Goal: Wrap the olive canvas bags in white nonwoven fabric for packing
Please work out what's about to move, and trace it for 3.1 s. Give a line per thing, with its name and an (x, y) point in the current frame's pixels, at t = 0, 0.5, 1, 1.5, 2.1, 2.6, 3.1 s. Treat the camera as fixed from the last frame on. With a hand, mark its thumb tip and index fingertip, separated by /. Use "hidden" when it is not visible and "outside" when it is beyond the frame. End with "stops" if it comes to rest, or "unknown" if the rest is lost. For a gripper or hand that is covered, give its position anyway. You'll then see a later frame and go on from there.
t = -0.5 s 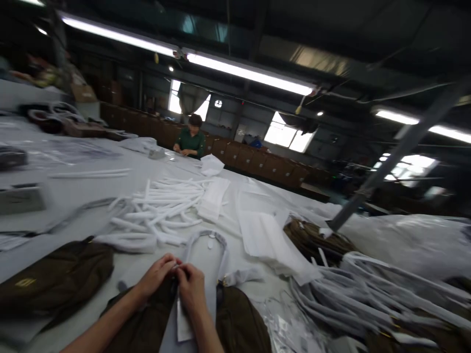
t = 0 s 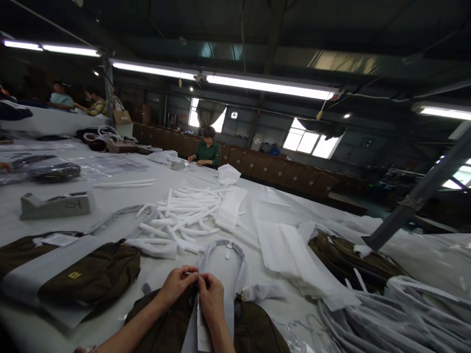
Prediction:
white paper hang tag: (202, 329) (201, 330) (202, 327) (202, 327) (201, 327) (207, 313) (195, 271)
left hand: (198, 272)/(198, 271) (197, 271)/(195, 276) (196, 270)/(195, 276) (197, 274)/(196, 280) (193, 267)/(192, 273) (184, 260)/(179, 265) (188, 275)/(190, 262)

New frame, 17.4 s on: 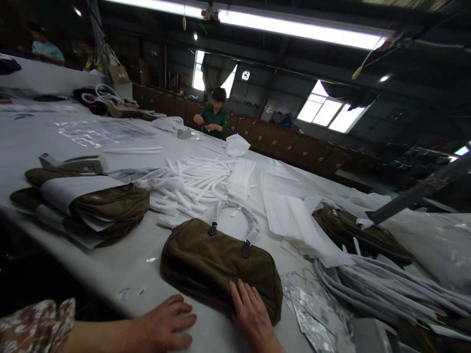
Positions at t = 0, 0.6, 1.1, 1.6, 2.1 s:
olive canvas bag with dark base: (221, 270) (221, 270) (223, 260) (223, 263) (217, 261)
left hand: (174, 352)/(192, 346) outside (187, 274)/(193, 260) (194, 288)/(199, 266) (204, 305)/(231, 286)
right hand: (238, 302)/(231, 282) (236, 289)/(229, 274) (243, 288)/(239, 276) (240, 306)/(236, 286) (232, 288)/(235, 275)

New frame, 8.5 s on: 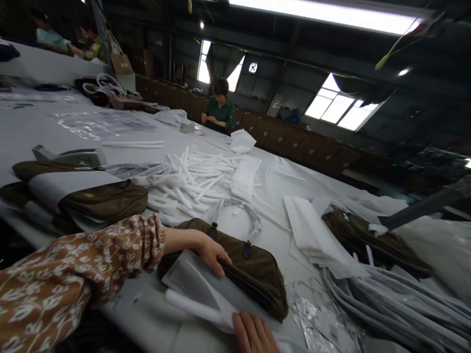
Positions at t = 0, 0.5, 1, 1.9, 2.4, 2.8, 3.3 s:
olive canvas bag with dark base: (228, 270) (217, 277) (221, 265) (220, 267) (223, 278) (227, 269) (224, 267)
white nonwoven fabric sheet: (210, 299) (308, 262) (299, 266) (353, 244) (186, 335) (204, 293) (201, 286)
thin white nonwoven fabric strip: hidden hidden (285, 256) (295, 274) stops
left hand: (220, 278)/(228, 276) (223, 281)/(232, 280) (226, 288)/(238, 288) (227, 291)/(234, 284) (223, 278)/(226, 277) (223, 280)/(226, 276) (206, 287)/(227, 275)
right hand: (248, 333)/(235, 316) (319, 283)/(320, 272) (306, 276)/(303, 276) (373, 259)/(370, 251) (243, 351)/(237, 345) (226, 288)/(221, 279) (228, 291)/(224, 287)

